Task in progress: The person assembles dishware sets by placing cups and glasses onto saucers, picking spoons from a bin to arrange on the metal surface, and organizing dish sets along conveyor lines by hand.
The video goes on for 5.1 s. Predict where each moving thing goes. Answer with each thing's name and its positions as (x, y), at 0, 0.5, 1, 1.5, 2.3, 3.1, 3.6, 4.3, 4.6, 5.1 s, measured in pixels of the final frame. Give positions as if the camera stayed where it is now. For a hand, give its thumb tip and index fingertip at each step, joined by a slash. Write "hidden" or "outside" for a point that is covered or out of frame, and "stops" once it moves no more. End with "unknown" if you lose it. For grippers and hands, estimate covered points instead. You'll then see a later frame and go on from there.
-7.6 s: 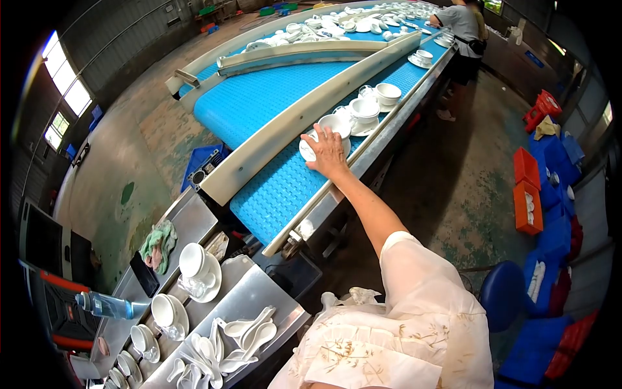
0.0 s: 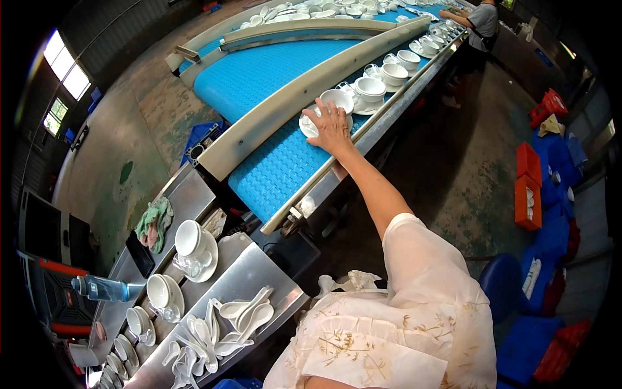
white dish set with glass: (328, 111) (328, 111) (328, 111) (328, 111) (328, 111) (271, 174) (240, 207) (190, 248) stops
white dish set with logo saucer: hidden hidden (361, 100) (361, 100) (361, 100) (361, 100) (361, 100) (299, 161) (286, 172) (251, 240)
white ceramic spoon: hidden hidden hidden hidden hidden outside outside (167, 359) (227, 270) (198, 291)
clear drinking glass: hidden hidden hidden hidden hidden hidden hidden (243, 178) (245, 188) (244, 265)

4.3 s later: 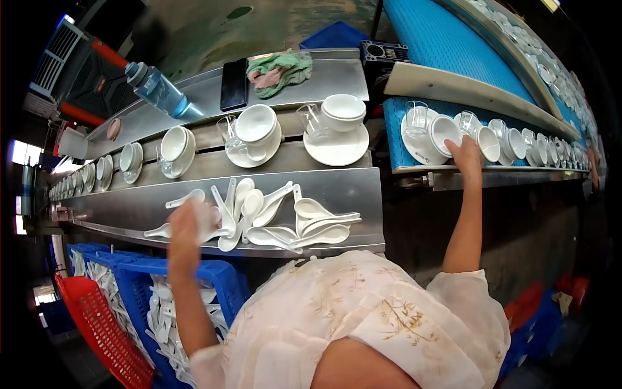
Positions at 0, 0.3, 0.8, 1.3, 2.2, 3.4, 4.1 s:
white dish set with logo saucer: (429, 135) (417, 134) (373, 164) (341, 193) stops
white dish set with glass: (480, 141) (480, 141) (480, 141) (480, 141) (294, 134) (143, 141) (143, 141)
white dish set with glass: (507, 143) (507, 143) (507, 143) (507, 143) (507, 143) (385, 125) (191, 119)
white ceramic spoon: (204, 219) (344, 174) (289, 168) (243, 104) (192, 150) (180, 190) (230, 162)
clear drinking glass: (416, 118) (408, 125) (377, 187) (318, 220) stops
left hand: (195, 213)/(206, 212) (338, 174)/(330, 174) (287, 169)/(278, 171) (241, 110)/(245, 108) (191, 153)/(198, 160) (176, 184)/(174, 179) (216, 163)/(211, 167)
right hand: (451, 142)/(460, 140) (442, 140)/(445, 128) (403, 150)/(394, 132) (411, 139)/(412, 133) (366, 123)/(362, 110) (421, 135)/(419, 121) (376, 110)/(373, 105)

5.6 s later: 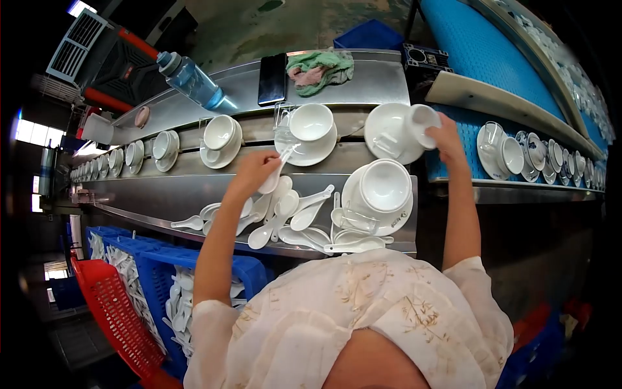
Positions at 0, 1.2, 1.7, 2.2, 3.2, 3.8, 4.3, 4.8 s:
white dish set with logo saucer: (378, 195) (378, 195) (378, 195) (378, 195) (378, 195) (374, 190) (336, 120) (336, 120)
white dish set with glass: (400, 131) (130, 150) stops
white dish set with glass: (500, 152) (459, 147) (393, 132) (363, 138) stops
blue-patterned dish set: (531, 156) (531, 156) (531, 156) (531, 156) (367, 66) (371, 69) stops
blue-patterned dish set: hidden (538, 151) (538, 151) (538, 151) (538, 151) (538, 151) (538, 151) (444, 138)
white ceramic spoon: (275, 172) (329, 140) (281, 143) (284, 163) hidden hidden hidden hidden
white ceramic spoon: hidden hidden hidden hidden hidden (224, 197) (206, 182) (186, 157)
clear drinking glass: (356, 221) (356, 221) (356, 221) (356, 221) (356, 221) (355, 214) (293, 110) (293, 110)
left hand: (276, 163)/(277, 157) (325, 162)/(328, 155) (288, 165)/(285, 160) (288, 168)/(288, 161) (285, 170)/(289, 162) (220, 200)/(220, 193) (203, 185)/(201, 183) (193, 161)/(188, 154)
right hand: (429, 131)/(425, 116) (483, 157)/(483, 141) (424, 127)/(418, 113) (500, 119)/(500, 104) (404, 60)/(405, 49) (394, 172)/(379, 157) (444, 113)/(442, 99) (469, 124)/(464, 106)

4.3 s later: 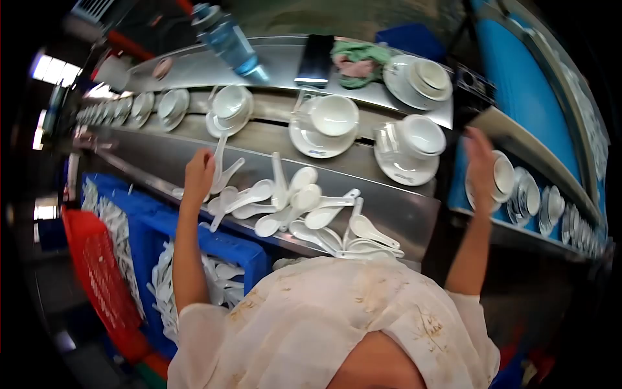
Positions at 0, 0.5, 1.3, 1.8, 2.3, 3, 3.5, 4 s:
blue-patterned dish set: (496, 180) (472, 173) (409, 216) stops
blue-patterned dish set: (525, 196) (525, 196) (525, 196) (477, 175) (408, 139) (206, 118) stops
blue-patterned dish set: (551, 209) (551, 209) (551, 209) (551, 209) (551, 209) (551, 209) (487, 178) (405, 147)
white ceramic spoon: (219, 156) (198, 122) hidden hidden hidden hidden hidden hidden
white ceramic spoon: (226, 176) (226, 176) (221, 179) (199, 155) (208, 101) hidden hidden hidden
white ceramic spoon: (192, 194) (192, 194) (192, 194) (192, 194) (192, 194) (192, 194) (186, 181) (210, 142)
clear drinking glass: (388, 142) (388, 142) (388, 142) (388, 142) (388, 142) (239, 122) (213, 118) (213, 118)
left hand: (215, 159)/(213, 156) (205, 128)/(201, 119) (213, 183)/(211, 180) (188, 167)/(191, 162) (222, 109)/(217, 106) (223, 136)/(224, 125) (181, 169)/(180, 162) (209, 141)/(207, 142)
right hand: (479, 150)/(480, 136) (496, 166)/(495, 148) (445, 168)/(441, 160) (495, 170)/(495, 150) (447, 147)/(447, 132) (520, 162)/(520, 148) (502, 171)/(504, 154) (443, 147)/(439, 130)

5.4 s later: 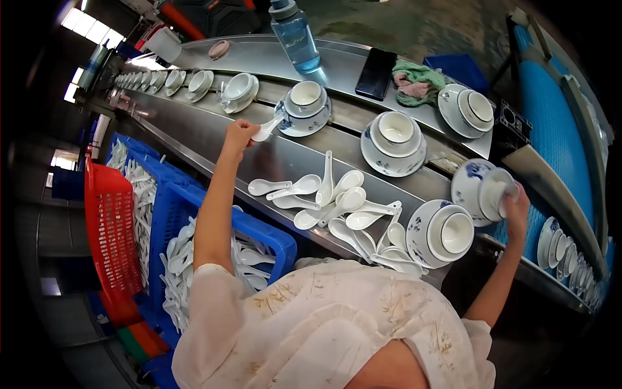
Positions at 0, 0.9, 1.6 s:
blue-patterned dish set: (483, 193) (455, 168) (455, 168)
blue-patterned dish set: (552, 243) (538, 234) (507, 210)
left hand: (259, 126)/(254, 129) (269, 182)/(269, 177) (324, 158)/(321, 156)
right hand: (507, 195)/(509, 182) (553, 233)/(557, 234) (522, 218)/(524, 208)

